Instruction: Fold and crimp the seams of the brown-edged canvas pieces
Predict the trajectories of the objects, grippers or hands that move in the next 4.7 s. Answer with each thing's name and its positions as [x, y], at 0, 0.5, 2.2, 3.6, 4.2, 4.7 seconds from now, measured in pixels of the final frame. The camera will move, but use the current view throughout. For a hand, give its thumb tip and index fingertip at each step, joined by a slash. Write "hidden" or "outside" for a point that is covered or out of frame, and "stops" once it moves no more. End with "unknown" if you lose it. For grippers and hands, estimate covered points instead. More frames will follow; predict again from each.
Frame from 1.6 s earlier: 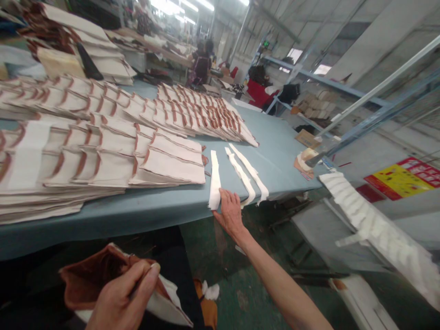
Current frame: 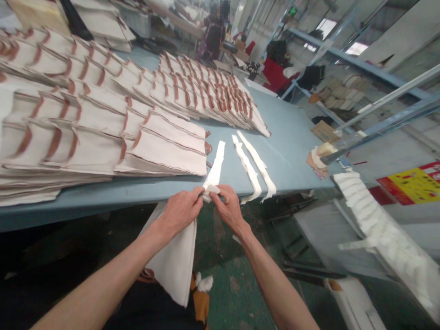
brown-edged canvas pouch: [172, 255] [171, 255] [163, 256] outside hidden hidden
single white fabric strip: hidden hidden [224, 96] outside outside outside
stack of white fabric strips: [215, 170] [215, 173] [217, 170] [176, 204] stops
left hand: [200, 198]/[203, 193] [198, 197]/[200, 196] [209, 204]/[205, 196] outside unknown
right hand: [211, 193]/[208, 194] [219, 188]/[216, 197] [245, 88]/[239, 88] outside outside/[24, 232] [88, 229]/[97, 234]

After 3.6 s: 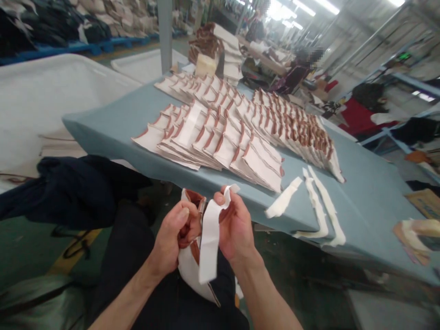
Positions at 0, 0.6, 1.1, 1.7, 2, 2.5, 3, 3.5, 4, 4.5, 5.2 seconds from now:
brown-edged canvas pouch: [192, 247] [197, 254] [189, 257] [191, 259] [191, 259] [186, 256] [184, 258] [186, 256] [182, 256] [181, 258] [176, 252]
single white fabric strip: [210, 234] [213, 218] [196, 226] [199, 235] [195, 238] [209, 234] [203, 247] [203, 242] [196, 232] [191, 237] [199, 226]
left hand: [192, 206]/[196, 223] [217, 231]/[207, 245] [206, 224]/[187, 247] [209, 228]/[200, 231] [213, 234]/[205, 236] [193, 230]/[189, 249] [203, 238]/[188, 257] [198, 233]/[182, 252] [198, 238]/[189, 243] [200, 237]/[187, 240] [173, 230]/[167, 258]
right hand: [227, 188]/[226, 195] [222, 170]/[223, 178] [216, 191]/[215, 196] [206, 241]/[193, 244] [201, 244]/[196, 247] [202, 229]/[208, 239] [195, 245]/[206, 251] [195, 242]/[205, 245] [200, 241]/[202, 221] [193, 237]/[188, 232] [200, 222]/[196, 230]

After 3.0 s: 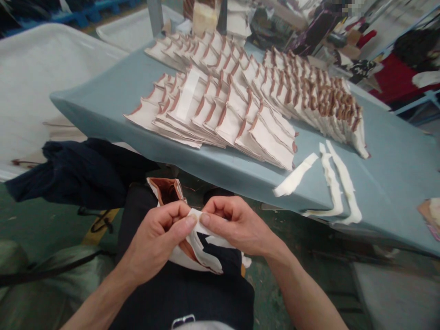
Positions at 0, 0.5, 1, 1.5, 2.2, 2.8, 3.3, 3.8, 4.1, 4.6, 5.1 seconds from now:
brown-edged canvas pouch: [183, 237] [185, 235] [180, 234] [179, 236] [176, 231] [162, 225] [183, 222] [181, 222] [178, 224] [169, 219] [168, 219]
single white fabric strip: [203, 225] [202, 221] [195, 211] [189, 216] [200, 205] [189, 230] [211, 200] [208, 212] [190, 213] [186, 210] [181, 210]
left hand: [202, 217]/[187, 235] [197, 212]/[182, 231] [196, 217]/[189, 222] [197, 216]/[186, 219] [171, 209]/[167, 236] [148, 203]/[150, 233] [177, 215]/[180, 219] [183, 213]/[195, 219] [179, 209]/[195, 214] [167, 207]/[188, 205] [162, 203]/[180, 206]
right hand: [191, 224]/[206, 230] [192, 221]/[205, 224] [200, 220]/[201, 199] [192, 216]/[186, 211] [201, 201]/[197, 209] [185, 223]/[182, 229] [209, 198]/[204, 198] [212, 204]/[209, 222] [192, 206]/[192, 225] [190, 201]/[186, 216] [185, 202]/[184, 216]

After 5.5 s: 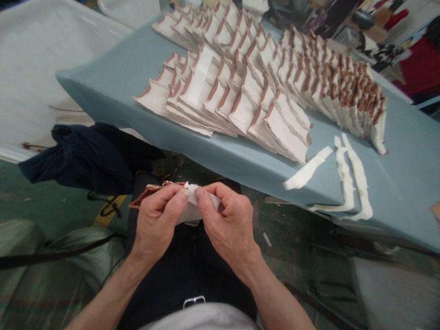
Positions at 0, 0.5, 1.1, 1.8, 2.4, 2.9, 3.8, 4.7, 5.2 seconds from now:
brown-edged canvas pouch: [183, 206] [185, 207] [183, 215] [194, 224] [189, 224] [193, 225] [195, 229] [188, 232] [198, 226]
single white fabric strip: [195, 196] [196, 198] [204, 225] [210, 251] [205, 250] [208, 248] [212, 254] [209, 260] [212, 258]
left hand: [184, 190]/[195, 198] [191, 191]/[195, 201] [180, 195]/[178, 210] [195, 215]/[184, 238] [197, 211]/[190, 225] [194, 208]/[190, 225] [186, 219]/[210, 215] [178, 215]/[190, 231] [206, 221]/[184, 245]
right hand: [199, 188]/[196, 202] [197, 189]/[194, 202] [212, 235]/[226, 261] [179, 243]/[198, 214] [190, 210]/[210, 220] [206, 208]/[214, 220] [197, 224]/[213, 222] [210, 231]/[218, 234] [213, 228]/[217, 234]

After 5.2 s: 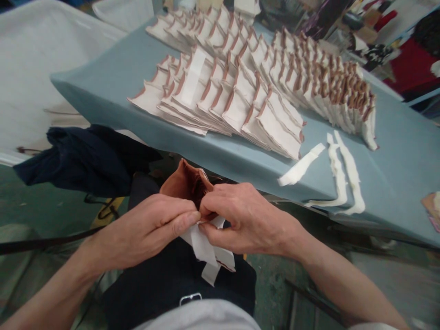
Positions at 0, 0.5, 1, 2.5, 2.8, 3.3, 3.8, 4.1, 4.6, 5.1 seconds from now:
brown-edged canvas pouch: [191, 220] [193, 220] [198, 243] [203, 248] [190, 223] [224, 226] [206, 217] [202, 215] [197, 218] [194, 221]
single white fabric strip: [204, 249] [207, 254] [201, 256] [225, 302] [162, 242] [187, 247] hidden hidden hidden hidden
left hand: [198, 215]/[177, 238] [195, 222]/[188, 241] [183, 218]/[172, 242] [194, 274]/[175, 317] [147, 209]/[137, 233] [223, 229]/[216, 194] [212, 190]/[205, 199] [209, 190]/[204, 202] [195, 196]/[195, 208] [190, 196]/[186, 208]
right hand: [206, 222]/[210, 227] [200, 225]/[217, 232] [189, 219]/[203, 232] [220, 197]/[210, 205] [230, 196]/[227, 204] [250, 207]/[258, 212] [226, 186]/[227, 191] [219, 184]/[217, 190] [201, 200]/[215, 202] [200, 204]/[209, 205]

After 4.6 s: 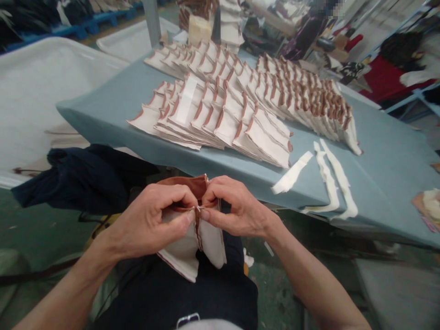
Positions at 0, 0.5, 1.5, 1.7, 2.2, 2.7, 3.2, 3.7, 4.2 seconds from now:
brown-edged canvas pouch: [192, 231] [190, 234] [207, 230] [209, 231] [206, 234] [198, 233] [201, 225] [205, 237] [199, 237]
left hand: [191, 209]/[190, 221] [186, 210]/[183, 222] [192, 215]/[200, 207] [196, 222]/[206, 204] [192, 206]/[212, 198] [201, 203]/[184, 224] [194, 218]/[176, 238] [177, 189]/[175, 198] [202, 195]/[192, 224]
right hand: [196, 213]/[210, 215] [195, 217]/[204, 218] [191, 231]/[212, 217] [198, 214]/[214, 218] [203, 200]/[220, 213] [209, 210]/[215, 221] [207, 222]/[215, 217] [202, 238]/[229, 222] [193, 224]/[222, 215]

